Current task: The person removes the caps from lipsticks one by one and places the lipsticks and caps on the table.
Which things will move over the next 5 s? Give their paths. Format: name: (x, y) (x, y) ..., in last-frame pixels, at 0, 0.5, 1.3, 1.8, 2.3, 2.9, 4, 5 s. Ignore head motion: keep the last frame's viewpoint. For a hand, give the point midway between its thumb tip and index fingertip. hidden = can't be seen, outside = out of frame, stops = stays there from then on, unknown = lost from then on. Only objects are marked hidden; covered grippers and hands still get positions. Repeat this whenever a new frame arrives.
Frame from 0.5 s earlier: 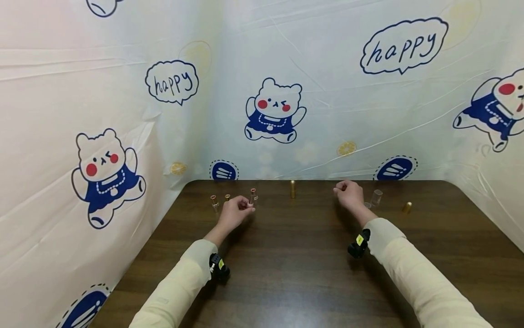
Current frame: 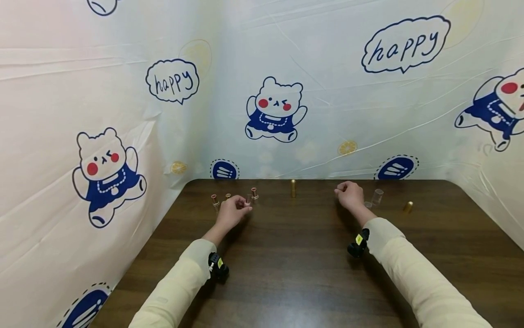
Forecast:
right hand: (331, 189) (330, 191) (331, 193) (331, 193) (330, 194) (331, 186) (301, 178) (285, 182)

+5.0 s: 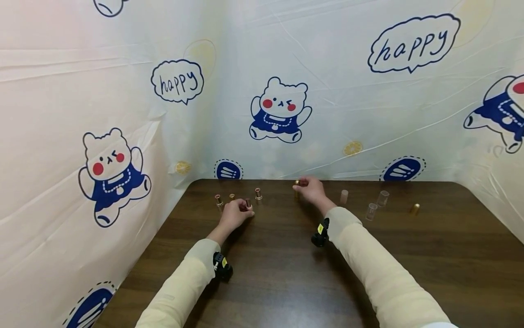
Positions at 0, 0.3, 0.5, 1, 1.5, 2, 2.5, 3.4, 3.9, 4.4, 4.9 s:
gold lipstick: (296, 194) (296, 194) (296, 194) (297, 195) (295, 194) (297, 194) (299, 195) (301, 203) (302, 205) (302, 208) (301, 210)
gold lipstick cap: (296, 185) (296, 185) (296, 185) (297, 184) (296, 184) (298, 184) (301, 185) (303, 192) (304, 196) (305, 200) (306, 202)
left hand: (243, 212) (243, 212) (243, 212) (244, 210) (245, 205) (247, 198) (253, 192) (284, 198) (294, 208) (295, 211) (294, 214)
right hand: (289, 183) (287, 184) (288, 185) (288, 184) (288, 184) (289, 184) (292, 184) (294, 193) (295, 196) (297, 200) (298, 202)

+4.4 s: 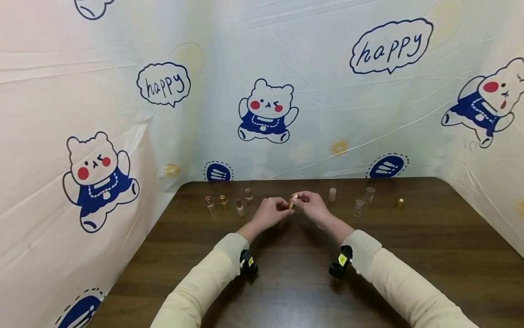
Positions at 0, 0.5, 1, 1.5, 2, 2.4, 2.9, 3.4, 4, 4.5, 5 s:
gold lipstick: (291, 207) (291, 209) (292, 208) (292, 207) (283, 204) (283, 204) (279, 202) (275, 200) stops
gold lipstick cap: (294, 199) (295, 201) (296, 199) (297, 199) (309, 191) (310, 191) (310, 192) (311, 193) (315, 196) (316, 199) (316, 203)
left hand: (284, 210) (284, 213) (284, 213) (284, 212) (275, 211) (274, 211) (272, 208) (269, 206) stops
right hand: (286, 199) (287, 201) (288, 200) (289, 199) (301, 190) (303, 190) (303, 191) (303, 193) (306, 197) (309, 201) (308, 203)

